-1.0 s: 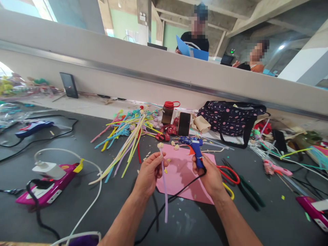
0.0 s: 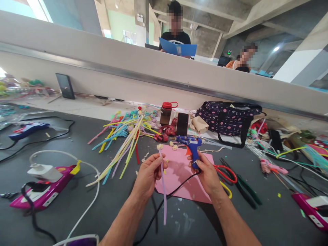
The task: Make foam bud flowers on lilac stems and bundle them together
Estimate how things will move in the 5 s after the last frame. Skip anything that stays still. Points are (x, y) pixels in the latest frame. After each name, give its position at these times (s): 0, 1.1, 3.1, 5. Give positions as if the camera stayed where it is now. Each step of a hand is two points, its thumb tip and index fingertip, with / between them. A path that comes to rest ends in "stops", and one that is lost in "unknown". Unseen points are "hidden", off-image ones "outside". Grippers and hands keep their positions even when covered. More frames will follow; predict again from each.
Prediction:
blue hot glue gun: (192, 146) (206, 156) (193, 169) (192, 170)
right hand: (196, 161)/(194, 151) (206, 170)/(203, 162) (191, 186)/(188, 180) (189, 185)/(187, 180)

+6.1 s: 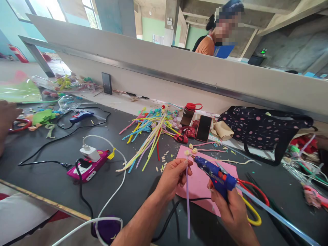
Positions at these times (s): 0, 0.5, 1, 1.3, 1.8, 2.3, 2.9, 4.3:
lilac stem with cream foam bud: (188, 193) (187, 194) (187, 194) (184, 192) (168, 188) (160, 181) (160, 182) (175, 179)
blue hot glue gun: (218, 177) (217, 178) (220, 181) (219, 193) (202, 194) (199, 194) stops
left hand: (188, 160)/(192, 165) (187, 160)/(192, 165) (186, 159)/(191, 164) (181, 157)/(185, 159) (165, 151)/(168, 152) (159, 151)/(162, 152) (160, 153)/(164, 153) (183, 152)/(185, 155)
right hand: (214, 195)/(211, 187) (213, 196)/(210, 187) (214, 199)/(212, 186) (219, 208)/(220, 186) (208, 208)/(209, 187) (206, 190)/(200, 187) (167, 169)/(165, 169) (196, 155)/(193, 154)

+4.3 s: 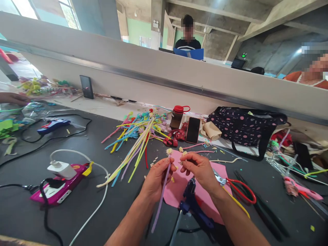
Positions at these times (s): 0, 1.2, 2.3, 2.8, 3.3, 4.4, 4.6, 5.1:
lilac stem with cream foam bud: (162, 191) (179, 195) (179, 198) (181, 201) (182, 192) (180, 186) (181, 187) (182, 199)
small cream foam piece: (181, 163) (177, 165) (201, 154) (192, 159) (182, 166) (176, 169) (177, 169) (180, 174)
left hand: (171, 160)/(174, 162) (178, 166)/(178, 170) (182, 171)/(184, 171) (182, 170)/(185, 173) (181, 170)/(183, 172) (176, 166)/(176, 170) (176, 167)/(177, 171) (179, 174)/(178, 177)
right hand: (184, 162)/(181, 161) (178, 166)/(179, 166) (203, 153)/(200, 154) (196, 155)/(192, 153) (184, 162)/(179, 156) (180, 169)/(179, 173) (180, 170)/(180, 173) (182, 175)/(183, 176)

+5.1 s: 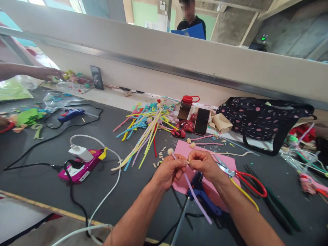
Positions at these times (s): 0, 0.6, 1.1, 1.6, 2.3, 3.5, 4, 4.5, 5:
lilac stem with cream foam bud: (190, 186) (189, 181) (190, 191) (187, 178) (182, 187) (183, 191) (181, 195) (176, 199) (175, 200)
small cream foam piece: (188, 163) (187, 159) (190, 164) (180, 177) (198, 157) (188, 159) hidden hidden hidden
left hand: (187, 162)/(186, 165) (185, 157)/(184, 161) (189, 163)/(187, 166) (183, 155)/(183, 156) (185, 155)/(186, 159) (187, 157)/(188, 165) (189, 163)/(192, 170) (193, 170)/(195, 179) (193, 171)/(194, 180)
right hand: (190, 164)/(191, 165) (189, 158)/(188, 159) (190, 163)/(191, 166) (184, 177)/(186, 180) (200, 156)/(197, 158) (193, 161)/(188, 160) (204, 155)/(201, 157) (201, 162)/(198, 164) (200, 164)/(198, 167)

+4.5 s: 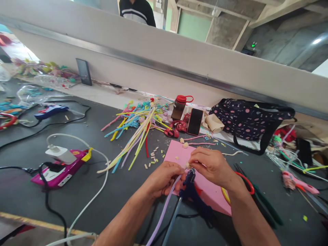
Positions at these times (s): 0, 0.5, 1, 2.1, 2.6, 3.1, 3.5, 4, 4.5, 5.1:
lilac stem with cream foam bud: (167, 202) (166, 203) (164, 204) (159, 200) (162, 198) (178, 185) (183, 181) (180, 182) (178, 179) (177, 184)
scissors with red and yellow handles: (231, 181) (231, 181) (231, 181) (231, 181) (231, 181) (231, 181) (231, 181) (231, 181) (231, 181) (228, 173)
left hand: (185, 171)/(187, 180) (185, 172)/(186, 181) (184, 172)/(186, 181) (180, 167)/(182, 177) (181, 169)/(182, 179) (174, 156)/(179, 161) (175, 156)/(181, 158) (176, 158)/(177, 161) (175, 158)/(175, 161) (175, 158)/(173, 161)
right hand: (193, 163)/(190, 165) (192, 165)/(190, 168) (193, 165)/(190, 169) (199, 160)/(189, 156) (190, 176)/(180, 161) (192, 155)/(189, 157) (176, 166)/(177, 173) (176, 167)/(176, 175) (176, 168)/(175, 175) (236, 191)/(233, 178)

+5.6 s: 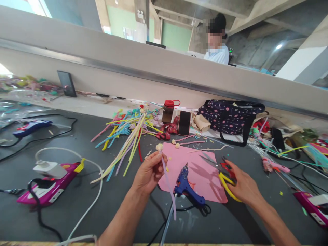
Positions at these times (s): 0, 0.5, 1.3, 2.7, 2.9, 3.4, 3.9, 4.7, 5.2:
lilac stem with cream foam bud: (168, 180) (168, 181) (158, 159) hidden hidden hidden hidden hidden hidden
scissors with red and yellow handles: (219, 169) (219, 169) (179, 167) (175, 167) (175, 167) (176, 167) stops
right hand: (225, 180)/(226, 162) (218, 178)/(221, 161) (180, 180)/(184, 158) (178, 177)/(180, 157) (178, 177)/(180, 158) (179, 178)/(180, 158) stops

